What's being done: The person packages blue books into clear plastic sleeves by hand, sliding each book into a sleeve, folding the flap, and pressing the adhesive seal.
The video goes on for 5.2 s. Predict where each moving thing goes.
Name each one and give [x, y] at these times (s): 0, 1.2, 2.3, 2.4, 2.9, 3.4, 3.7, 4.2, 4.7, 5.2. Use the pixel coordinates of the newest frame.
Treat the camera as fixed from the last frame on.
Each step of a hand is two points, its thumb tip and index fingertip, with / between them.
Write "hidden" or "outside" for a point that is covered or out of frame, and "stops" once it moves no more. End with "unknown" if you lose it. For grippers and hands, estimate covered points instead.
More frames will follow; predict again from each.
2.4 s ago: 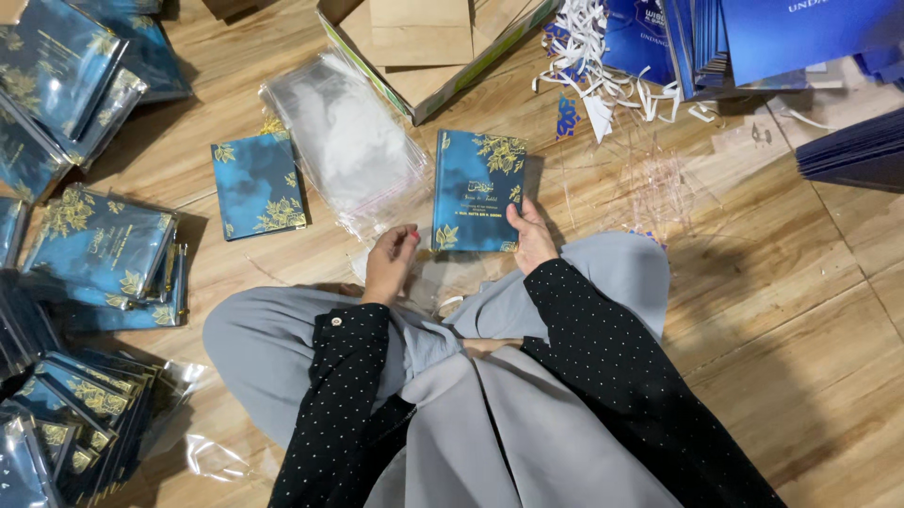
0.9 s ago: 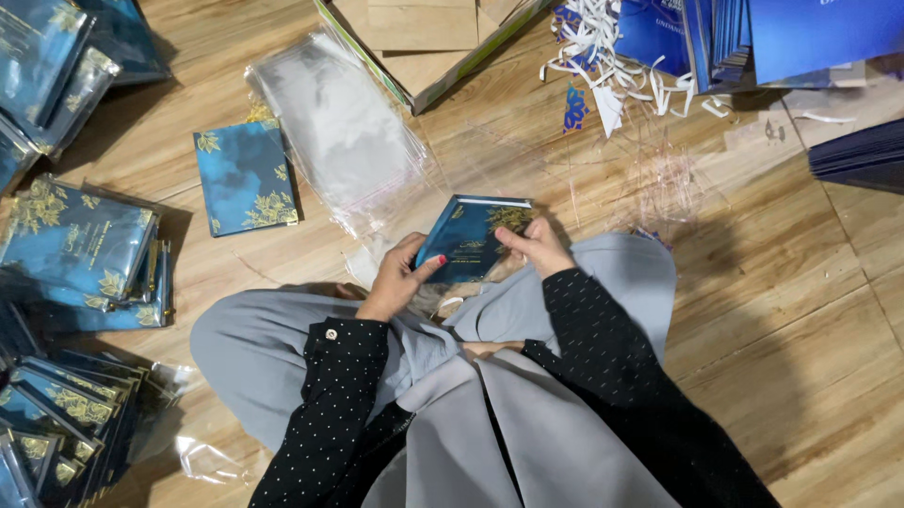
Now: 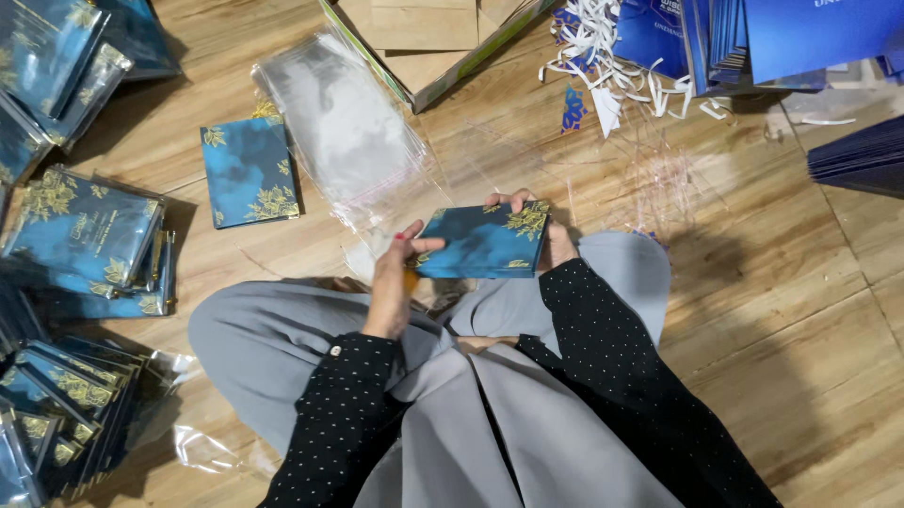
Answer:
blue book with gold leaves: [480, 240] [402, 202] [441, 236] [438, 229] [433, 224] [448, 201] [466, 204] [472, 192] [458, 207] [467, 208]
left hand: [395, 235]/[437, 239] [391, 238]/[383, 235] [405, 251]/[401, 247] [413, 252]/[407, 245] [428, 271]/[405, 243] [423, 240]/[409, 219] [452, 248]/[438, 223] [436, 230]/[429, 216] [427, 242]/[423, 233] [442, 251]/[428, 234]
right hand: [530, 222]/[517, 211] [419, 288]/[434, 264] [447, 270]/[425, 252] [450, 264]/[430, 249] [446, 280]/[428, 248] [489, 232]/[494, 218] [450, 238]/[501, 209] [449, 229]/[533, 173] [439, 254]/[442, 251] [447, 244]/[502, 222]

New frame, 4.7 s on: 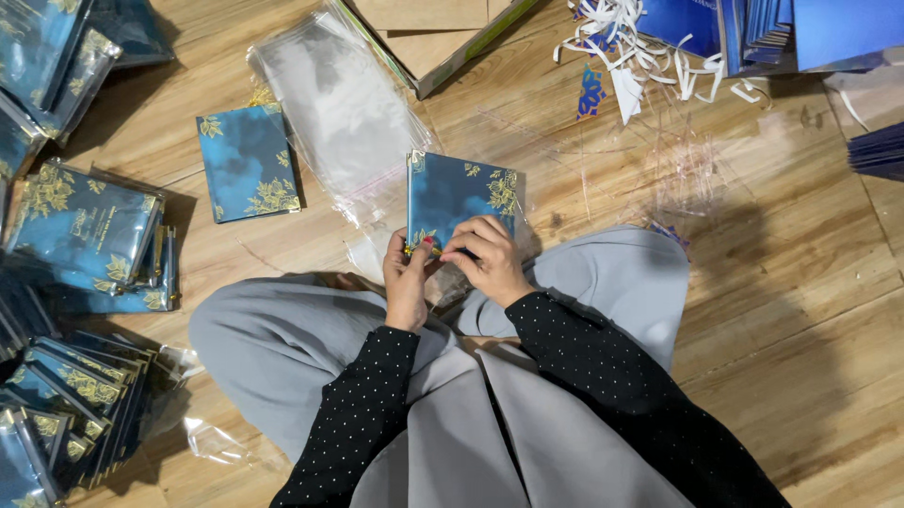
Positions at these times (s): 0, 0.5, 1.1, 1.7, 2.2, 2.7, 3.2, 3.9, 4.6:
blue book with gold leaves: [462, 203] [472, 204] [512, 180] [522, 171] [537, 170] [533, 173] [520, 175] [495, 184] [497, 194]
clear plastic sleeve: hidden hidden hidden hidden hidden hidden hidden [391, 226] [373, 222]
left hand: [429, 240]/[425, 229] [444, 250]/[430, 231] [431, 185]/[434, 170] [393, 191]/[364, 157] [370, 179]/[361, 173] [403, 206]/[402, 203] [391, 196]/[381, 174] [418, 183]/[415, 145] [429, 187]/[420, 144]
right hand: [441, 255]/[444, 251] [449, 244]/[508, 217] [518, 212]/[486, 223] [532, 198]/[501, 209] [545, 196]/[513, 212] [540, 194]/[509, 212] [527, 195]/[504, 214] [482, 213]/[553, 181] [480, 224]/[566, 174]

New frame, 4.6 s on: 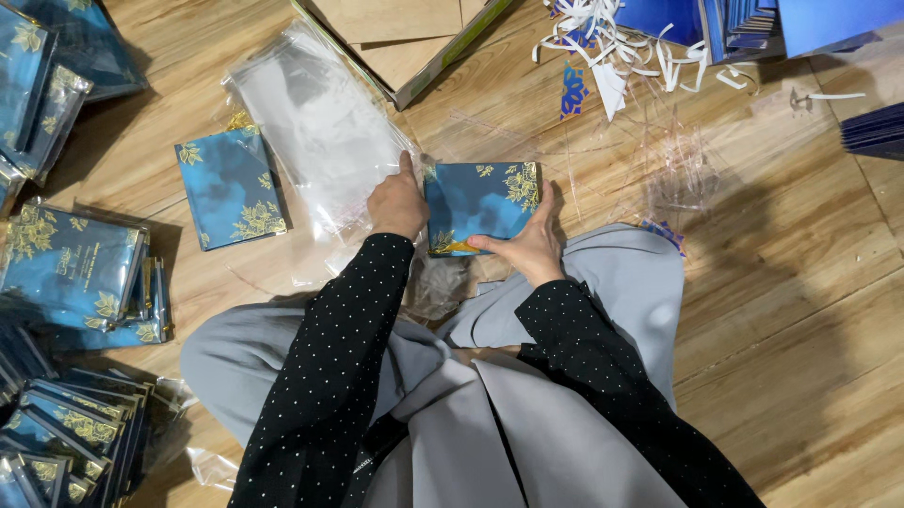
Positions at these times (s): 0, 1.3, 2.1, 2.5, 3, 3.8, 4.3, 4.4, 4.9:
blue book with gold leaves: [483, 206] [490, 194] [479, 201] [479, 203] [475, 202] [463, 205] [454, 213] stops
clear plastic sleeve: [362, 240] [391, 248] [388, 249] [365, 254] [361, 260] [362, 260] [351, 262] [348, 264] [359, 259]
left hand: [415, 200]/[403, 158] [412, 214]/[406, 197] [408, 199]/[410, 208] [401, 211]/[397, 208] [388, 203]/[388, 207] [384, 189]/[397, 184] [389, 193]/[394, 194] [397, 197]/[397, 196] [412, 188]/[414, 186]
right hand: [467, 238]/[551, 180] [473, 219]/[569, 162] [471, 233]/[553, 171] [470, 232]/[551, 171] [465, 233]/[553, 167] [459, 236]/[542, 166] [450, 242]/[531, 163] stops

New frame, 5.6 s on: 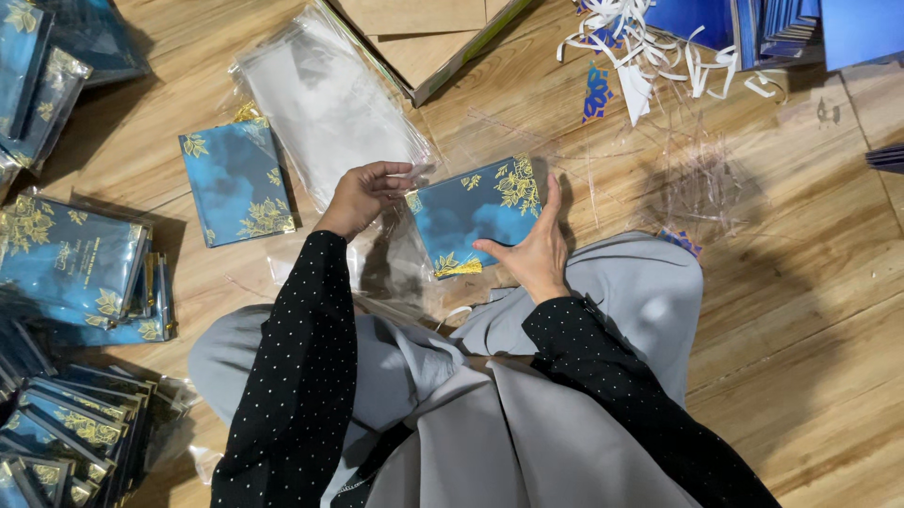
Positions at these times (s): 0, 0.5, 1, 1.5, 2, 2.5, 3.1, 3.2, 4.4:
blue book with gold leaves: [476, 216] [474, 220] [471, 225] [485, 212] [494, 202] [498, 194] [484, 213] [483, 216] [477, 223]
clear plastic sleeve: [360, 258] [361, 263] [357, 265] [335, 261] [328, 255] [331, 247] [346, 253] [346, 255] [362, 258]
left hand: [396, 204]/[410, 167] [414, 199]/[414, 180] [417, 188]/[423, 171] [423, 228]/[398, 227] [404, 237]/[399, 235] [420, 227]/[416, 229] [418, 213]/[417, 213] [404, 199]/[401, 188] [404, 181]/[417, 176]
right hand: [472, 243]/[554, 173] [472, 244]/[553, 172] [478, 237]/[531, 199] [511, 215]/[540, 213] [520, 210]/[536, 219] [527, 207]/[541, 213] [517, 221]/[533, 224] [515, 224]/[533, 226] [512, 221]/[522, 228]

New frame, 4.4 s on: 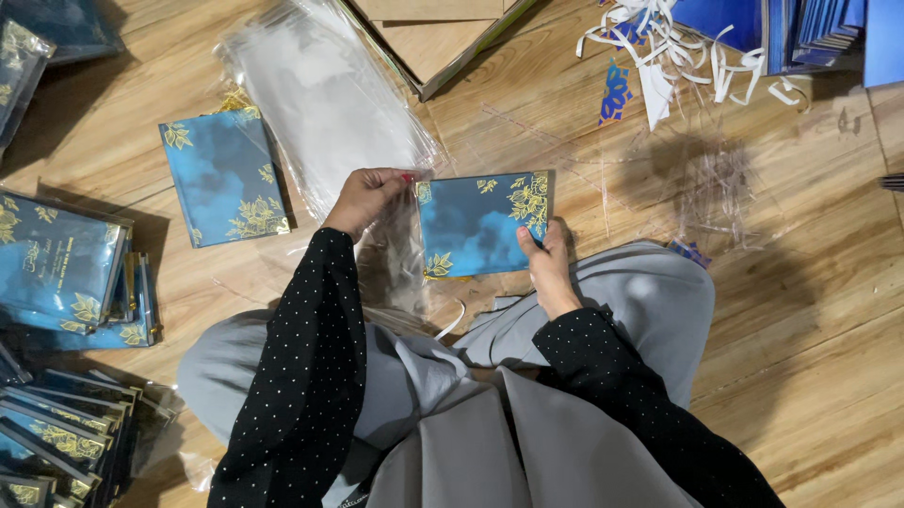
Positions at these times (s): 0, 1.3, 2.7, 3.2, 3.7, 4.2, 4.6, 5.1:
blue book with gold leaves: [483, 224] [474, 228] [466, 236] [466, 232] [464, 231] [467, 229] [462, 238] [476, 255]
clear plastic sleeve: [360, 261] [363, 264] [348, 269] [352, 269] [352, 266] [357, 264] [360, 268] [387, 271]
left hand: [408, 179]/[421, 174] [429, 183]/[427, 182] [394, 203]/[393, 204] [388, 199]/[402, 195] [390, 187]/[394, 197] [406, 204]/[408, 178] [405, 215]/[415, 185] [437, 215]/[442, 207]
right hand: [520, 224]/[530, 231] [510, 222]/[521, 219] [506, 239]/[513, 232] [509, 235]/[514, 228] [508, 235]/[513, 226] [507, 237]/[509, 227] [501, 224]/[536, 190] [460, 228]/[460, 210]

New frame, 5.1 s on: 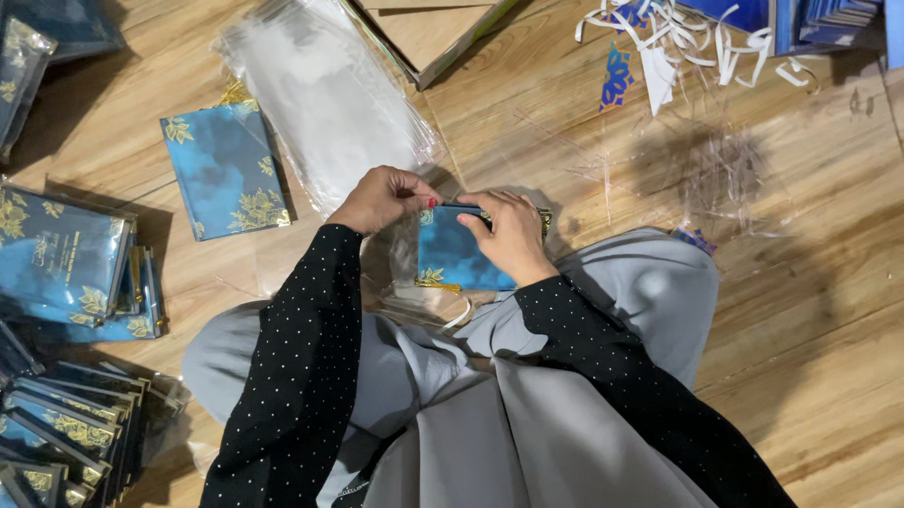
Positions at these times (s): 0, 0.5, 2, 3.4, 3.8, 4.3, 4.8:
blue book with gold leaves: [477, 247] [480, 249] [497, 252] [506, 241] stops
clear plastic sleeve: [388, 264] [404, 262] [501, 199] [514, 221] [514, 211] [516, 214] [504, 219]
left hand: [438, 207]/[442, 199] [460, 200]/[457, 201] [438, 234]/[430, 214] [454, 266]/[446, 254] [473, 265]/[452, 225] [478, 270]/[462, 233] [463, 278]/[456, 223]
right hand: [461, 219]/[460, 202] [465, 215]/[465, 199] [542, 200]/[541, 199] [542, 244]/[548, 228] [535, 258]/[548, 230] [525, 253]/[542, 225] [533, 254]/[550, 229]

